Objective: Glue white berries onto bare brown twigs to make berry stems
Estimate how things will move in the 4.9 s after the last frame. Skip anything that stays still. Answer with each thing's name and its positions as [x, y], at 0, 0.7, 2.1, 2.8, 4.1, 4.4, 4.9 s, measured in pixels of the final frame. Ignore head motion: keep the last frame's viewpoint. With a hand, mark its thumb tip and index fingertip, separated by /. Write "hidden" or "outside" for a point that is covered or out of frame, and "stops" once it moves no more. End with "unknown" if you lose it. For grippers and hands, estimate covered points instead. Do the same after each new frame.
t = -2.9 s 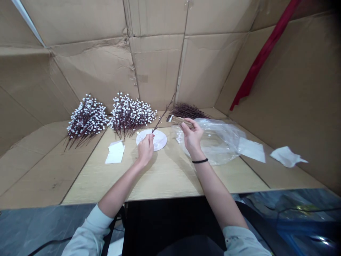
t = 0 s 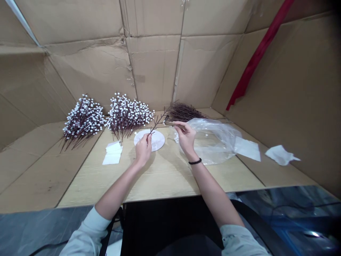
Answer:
brown branching twig: [159, 121] [158, 121] [161, 124] [161, 124] [164, 126] stops
flat brown glue applicator stick: [174, 124] [175, 124] [177, 123] [179, 121] [182, 117] stops
right hand: [176, 126]/[175, 123] [177, 126]/[176, 123] [179, 125]/[178, 122] [182, 123]/[182, 120] [186, 121]/[185, 116] stops

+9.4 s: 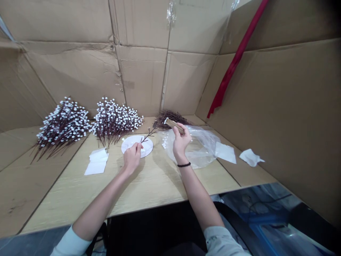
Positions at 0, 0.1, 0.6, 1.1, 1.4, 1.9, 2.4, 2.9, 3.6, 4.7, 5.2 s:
brown branching twig: [151, 132] [151, 132] [151, 132] [151, 131] [151, 133] [151, 133] [151, 132] [151, 133] [151, 133] [151, 133] [140, 114]
flat brown glue applicator stick: [174, 125] [174, 125] [173, 125] [178, 124] [180, 121] [177, 120] [179, 119] [174, 119] [174, 119] [176, 117] [161, 127]
left hand: [140, 144]/[142, 149] [140, 144]/[142, 149] [140, 144]/[143, 149] [140, 144]/[143, 149] [140, 144]/[143, 149] [140, 143]/[143, 149] [140, 144]/[142, 148] [140, 145]/[143, 147] [141, 144]/[143, 148] [140, 144]/[143, 148] [130, 140]/[134, 139]
right hand: [177, 127]/[178, 124] [176, 127]/[177, 123] [176, 127]/[177, 124] [181, 126]/[182, 123] [182, 123]/[184, 119] [179, 122]/[181, 119] [181, 121]/[184, 118] [176, 120]/[176, 117] [177, 120]/[177, 117] [179, 119]/[180, 116] [163, 129]/[164, 124]

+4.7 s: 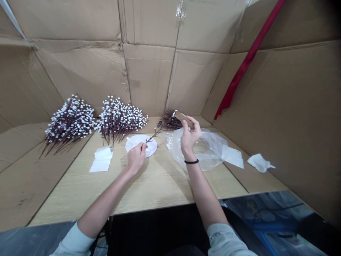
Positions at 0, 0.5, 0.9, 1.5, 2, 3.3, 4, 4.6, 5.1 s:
brown branching twig: [156, 133] [146, 113] [142, 111] [144, 113] [146, 113] [147, 114] stops
flat brown glue applicator stick: [183, 118] [167, 128] [155, 139] [151, 136] [152, 138] [152, 139] [152, 139] [153, 135] [152, 139]
left hand: [145, 144]/[147, 148] [135, 140]/[139, 139] [133, 139]/[137, 138] [135, 138]/[139, 139] stops
right hand: [186, 121]/[187, 117] [169, 130]/[170, 125] [157, 139]/[158, 131] [153, 136]/[155, 134] [153, 137]/[154, 135] [155, 142]/[154, 142] [156, 144]/[153, 142] [157, 137]/[157, 135] [156, 139]/[156, 138]

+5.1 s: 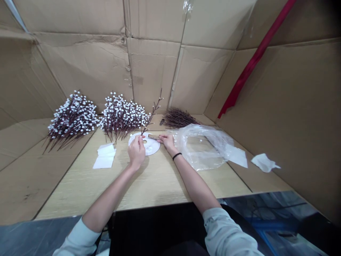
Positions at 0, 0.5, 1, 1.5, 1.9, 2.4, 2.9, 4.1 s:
brown branching twig: [153, 112] [153, 112] [153, 112] [153, 113] [154, 113] [154, 112] [153, 113] [167, 115]
left hand: [141, 137]/[145, 138] [141, 137]/[145, 138] [141, 137]/[145, 138] [141, 137]/[145, 138] [141, 137]/[145, 138] [141, 137]/[145, 138] [142, 138]/[145, 138] [165, 133]/[169, 135]

